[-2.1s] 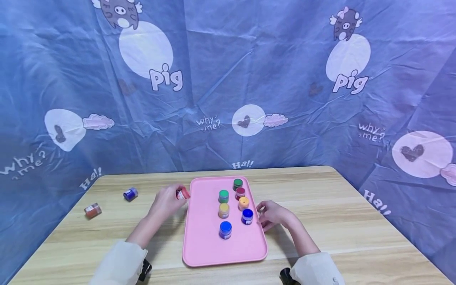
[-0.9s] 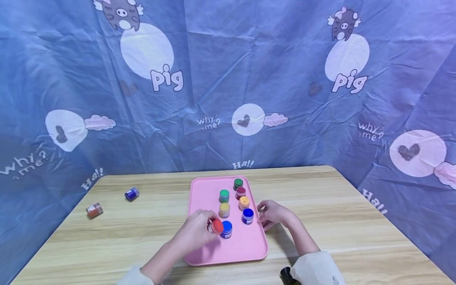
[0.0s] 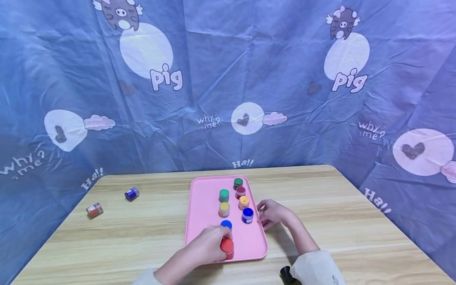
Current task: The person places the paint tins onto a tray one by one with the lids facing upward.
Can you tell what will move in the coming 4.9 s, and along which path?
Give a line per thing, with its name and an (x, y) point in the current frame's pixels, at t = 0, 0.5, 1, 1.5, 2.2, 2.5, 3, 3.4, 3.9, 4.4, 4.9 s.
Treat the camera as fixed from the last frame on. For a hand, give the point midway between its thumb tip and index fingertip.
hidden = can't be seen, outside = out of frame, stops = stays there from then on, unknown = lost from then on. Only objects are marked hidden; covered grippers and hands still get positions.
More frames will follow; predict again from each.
dark purple paint tin: (132, 194) (132, 194) (132, 194) (132, 194) (133, 193) (133, 193) (134, 193) (134, 192) (139, 192) (151, 187) (165, 187)
left hand: (231, 252) (233, 254) (232, 251) (207, 215) (151, 178) (138, 183) (134, 192) (135, 196) (141, 195) (154, 190) (168, 189)

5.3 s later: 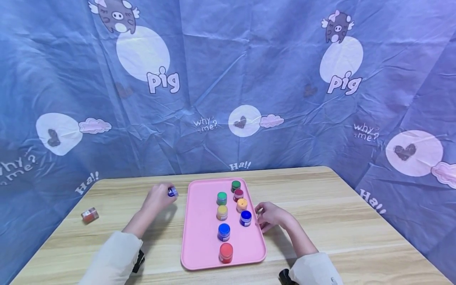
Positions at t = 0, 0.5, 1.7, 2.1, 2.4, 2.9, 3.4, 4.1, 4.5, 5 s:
dark purple paint tin: (172, 192) (185, 198) (201, 210) (202, 214) stops
left hand: (176, 194) (191, 200) (206, 211) (206, 215) (206, 216) (200, 210) (160, 201) (102, 206) (91, 217) (92, 217)

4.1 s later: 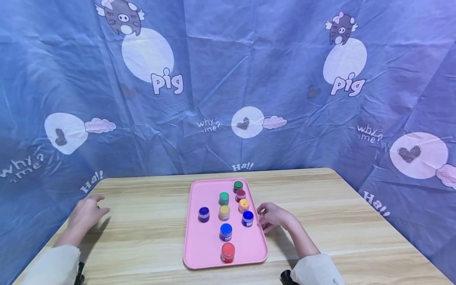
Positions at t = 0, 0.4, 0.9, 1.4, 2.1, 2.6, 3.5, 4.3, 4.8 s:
brown paint tin: (95, 213) (94, 213) (95, 212) (102, 211) (128, 204) (149, 204) (166, 209) (176, 214) (185, 217)
left hand: (106, 205) (95, 215) (96, 215) (103, 214) (132, 207) (154, 208) (172, 212) (183, 219) (192, 222)

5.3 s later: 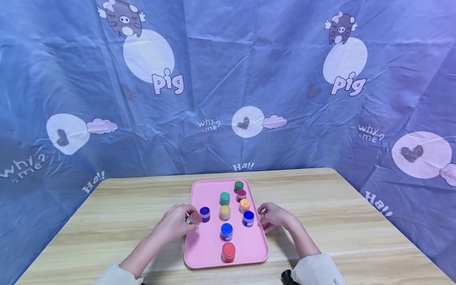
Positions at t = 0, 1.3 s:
brown paint tin: (193, 219) (204, 235)
left hand: (200, 225) (209, 241)

